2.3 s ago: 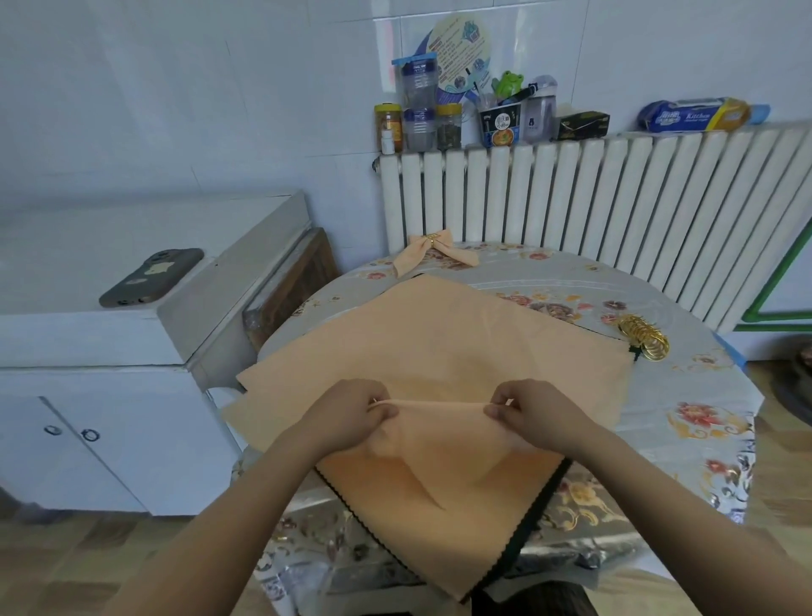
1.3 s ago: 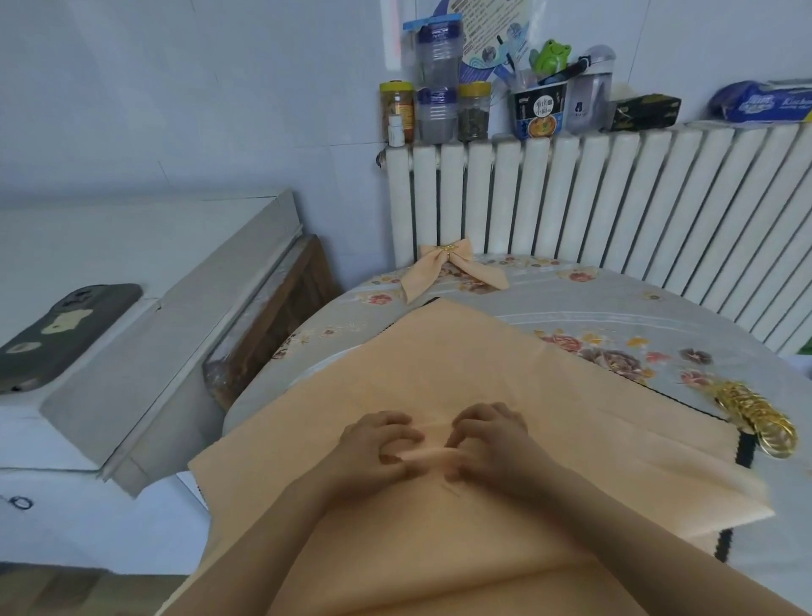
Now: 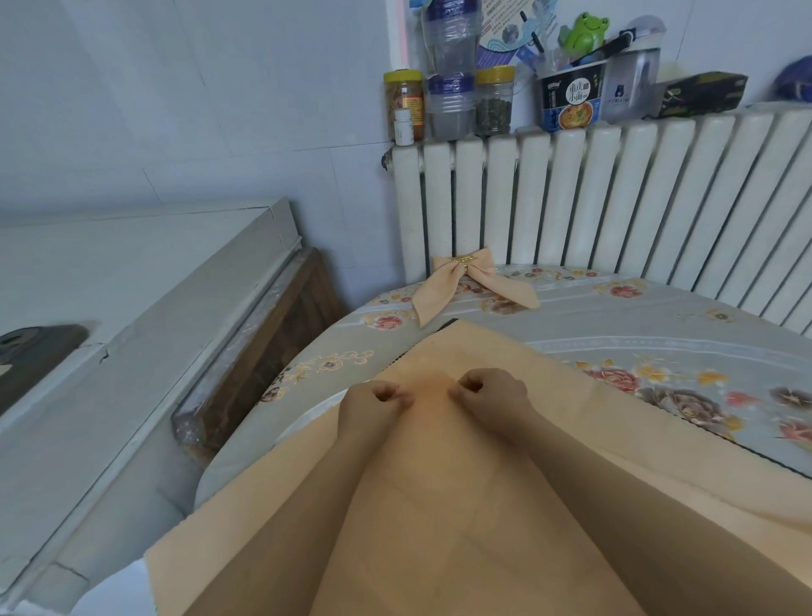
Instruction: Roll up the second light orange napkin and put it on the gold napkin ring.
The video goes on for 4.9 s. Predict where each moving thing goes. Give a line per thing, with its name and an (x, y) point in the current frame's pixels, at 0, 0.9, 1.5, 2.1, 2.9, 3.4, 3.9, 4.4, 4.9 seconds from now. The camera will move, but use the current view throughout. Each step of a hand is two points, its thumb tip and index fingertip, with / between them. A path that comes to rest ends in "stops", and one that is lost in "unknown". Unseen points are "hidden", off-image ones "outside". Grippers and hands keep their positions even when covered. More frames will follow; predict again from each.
light orange napkin: (438, 489) (439, 490) (442, 498) (443, 506) (450, 532) (450, 532) (468, 548) (467, 541) (478, 547)
left hand: (410, 397)/(403, 392) (409, 394)/(403, 385) (402, 405)/(420, 400) (439, 416)/(423, 396) (430, 446)/(423, 452) (430, 435)/(424, 426) (430, 493)/(436, 479) (442, 470)/(432, 448) (425, 512)/(437, 491)
right hand: (452, 383)/(454, 393) (448, 392)/(450, 392) (468, 395)/(450, 393) (432, 410)/(430, 385) (448, 431)/(457, 424) (458, 425)/(463, 413) (481, 464)/(488, 467) (479, 453)/(483, 434) (499, 492)/(504, 476)

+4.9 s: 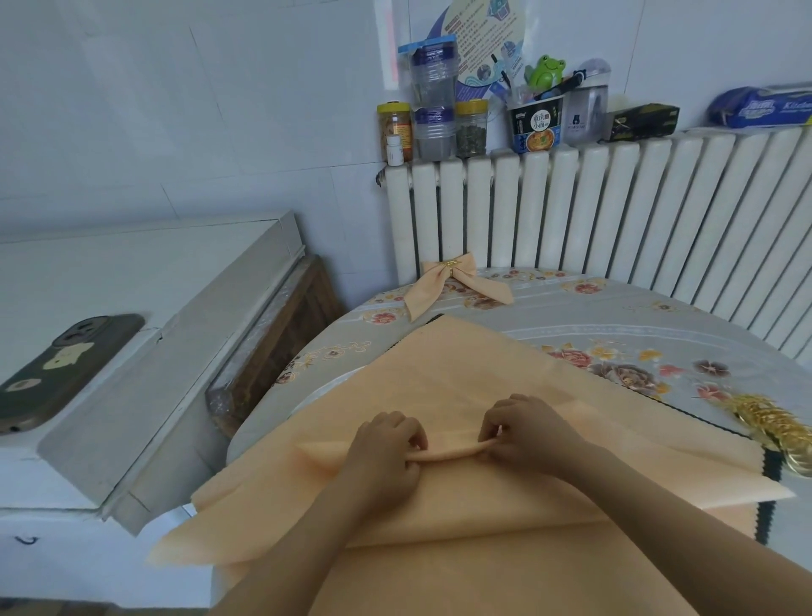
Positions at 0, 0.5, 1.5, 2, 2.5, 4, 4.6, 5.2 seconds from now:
light orange napkin: (457, 483) (458, 485) (475, 517) (425, 526) (400, 526) (497, 552) (487, 543) (490, 537)
left hand: (414, 457)/(424, 443) (433, 452)/(424, 428) (468, 527)/(456, 459) (371, 533)/(372, 477) (378, 526)/(348, 504) (429, 579)/(431, 496) (446, 564)/(439, 497) (433, 549)/(437, 486)
right hand: (473, 441)/(477, 431) (479, 438)/(475, 416) (500, 521)/(486, 514) (460, 511)/(444, 462) (384, 531)/(390, 502) (435, 536)/(444, 535) (495, 496)/(503, 462) (517, 531)/(509, 459)

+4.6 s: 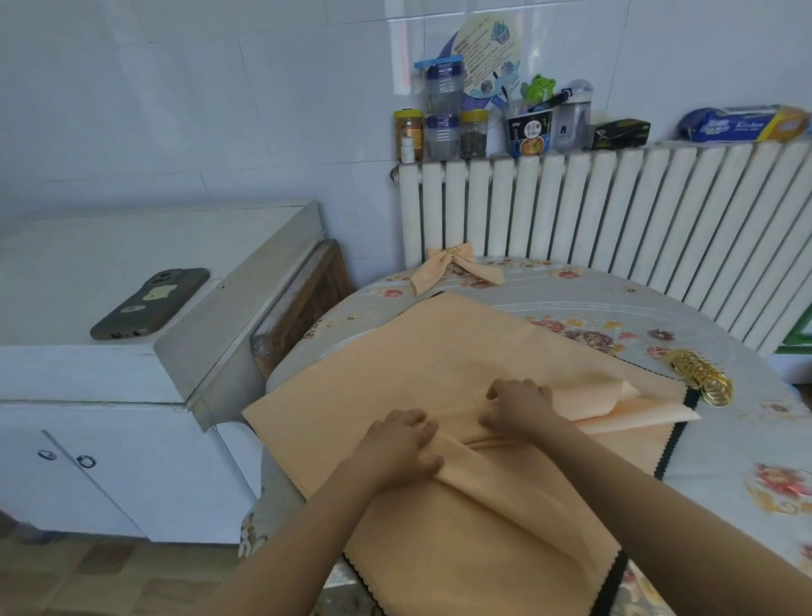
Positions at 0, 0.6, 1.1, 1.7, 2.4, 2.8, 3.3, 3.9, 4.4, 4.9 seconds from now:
light orange napkin: (472, 445) (474, 439) (476, 444) (485, 459) (447, 463) (450, 452) (450, 429) stops
left hand: (441, 453)/(437, 413) (431, 441)/(435, 402) (439, 446)/(442, 413) (441, 447)/(443, 415) (429, 430)/(419, 423) (448, 448)/(443, 417) (433, 430)/(446, 400) (451, 422)/(453, 404) (450, 420)/(455, 412) (449, 432)/(453, 419)
right hand: (480, 412)/(487, 392) (495, 435)/(492, 390) (492, 418)/(502, 404) (480, 409)/(491, 412) (464, 432)/(450, 417) (448, 477)/(449, 437) (486, 429)/(453, 407) (465, 433)/(455, 422) (459, 432)/(454, 425) (464, 436)/(457, 427)

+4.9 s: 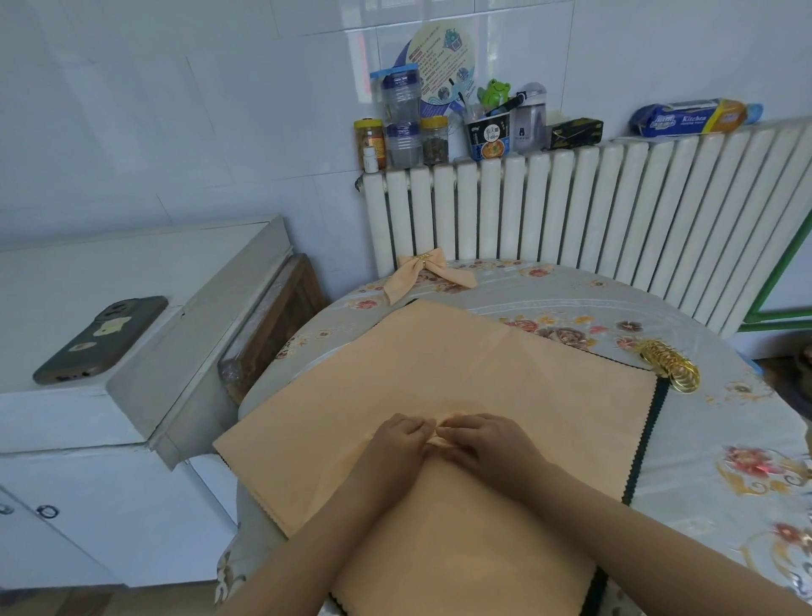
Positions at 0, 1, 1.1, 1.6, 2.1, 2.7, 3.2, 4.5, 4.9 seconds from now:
light orange napkin: (434, 442) (477, 407) (493, 400) (530, 388) (536, 389) (505, 398) (503, 420) (504, 468) (508, 473)
gold napkin ring: hidden hidden hidden hidden (696, 374) (625, 407) (576, 435) (544, 464) (545, 468)
left hand: (429, 445)/(432, 430) (457, 410)/(462, 403) (464, 402)/(471, 393) (508, 388)/(515, 377) (513, 392)/(520, 381) (469, 402)/(482, 386) (478, 420)/(496, 401) (513, 474)/(532, 436) (529, 483)/(540, 461)
right hand: (444, 449)/(437, 439) (529, 390)/(520, 384) (561, 375)/(554, 369) (663, 372)/(696, 365) (674, 371)/(705, 354) (610, 432)/(618, 395) (562, 457)/(567, 419) (526, 484)/(532, 447) (533, 495)/(547, 444)

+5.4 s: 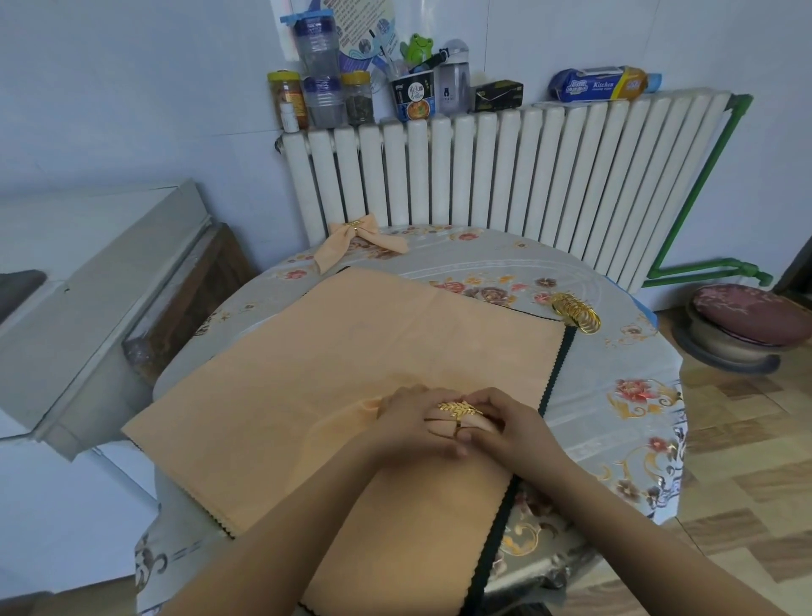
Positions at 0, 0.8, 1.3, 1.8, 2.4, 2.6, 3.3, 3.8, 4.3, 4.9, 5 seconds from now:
light orange napkin: (438, 424) (433, 424) (431, 421) (400, 424) (394, 422) (398, 427) (402, 462) (416, 460) (416, 470) (408, 449) (404, 437)
gold napkin ring: (458, 413) (438, 414) (408, 408) (404, 408) (407, 406) (411, 412) (404, 415) (422, 413) (423, 412) (405, 413) (402, 400)
left hand: (468, 449)/(463, 395) (451, 439)/(442, 405) (414, 433)/(414, 403) (382, 408)/(389, 396) (395, 427)/(393, 418) (403, 428)/(393, 425) (400, 433)/(390, 452) (423, 423)/(425, 383) (416, 419)/(424, 385) (366, 408)/(360, 419) (360, 397)/(362, 410)
right hand: (460, 432)/(464, 404) (456, 432)/(456, 403) (457, 431)/(451, 398) (404, 431)/(407, 382) (395, 420)/(404, 387) (399, 425)/(413, 402) (401, 420)/(407, 405) (444, 426)/(460, 405) (432, 467)/(431, 469) (440, 395)/(445, 410) (437, 381)/(437, 396)

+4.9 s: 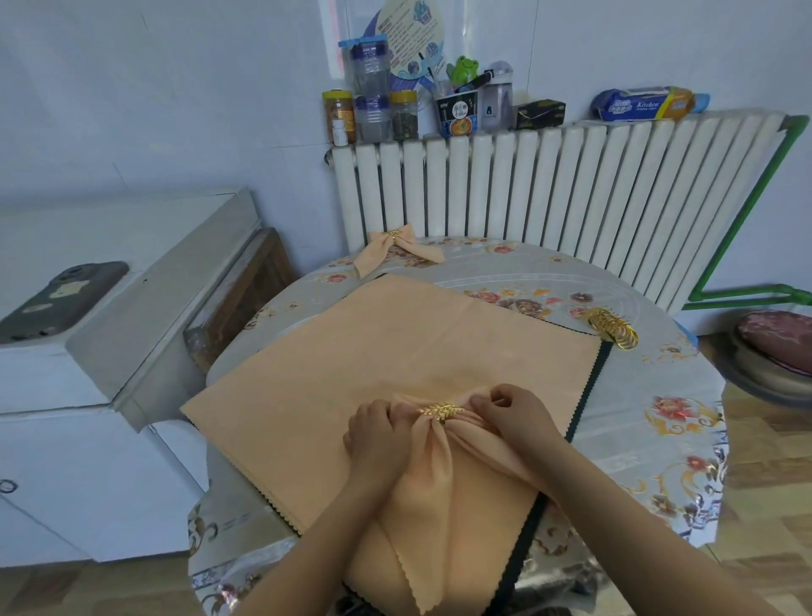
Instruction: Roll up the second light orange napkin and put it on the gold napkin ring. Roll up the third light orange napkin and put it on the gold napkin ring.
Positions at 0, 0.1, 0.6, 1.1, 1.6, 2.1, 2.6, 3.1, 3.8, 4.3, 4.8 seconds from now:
light orange napkin: (441, 447) (439, 434) (420, 385) (409, 371) (409, 297) (392, 232) (389, 253) stops
gold napkin ring: (440, 411) (439, 398) (420, 345) (410, 333) (410, 274) (397, 216) (392, 240) stops
left hand: (403, 404)/(396, 415) (398, 393)/(399, 406) (404, 330)/(415, 346) (381, 311)/(399, 336) (385, 294)/(371, 282) (378, 238)/(378, 226) (380, 260)/(378, 243) (377, 267)/(370, 252) (400, 442)/(389, 409) (402, 534)/(388, 447) (401, 529)/(395, 455)
right hand: (474, 397)/(479, 412) (473, 382)/(473, 397) (444, 333)/(440, 333) (451, 327)/(438, 336) (450, 282)/(452, 284) (407, 220)/(419, 224) (409, 255)/(418, 240) (415, 265)/(417, 248) (460, 418)/(452, 394) (470, 541)/(446, 463) (455, 491)/(464, 484)

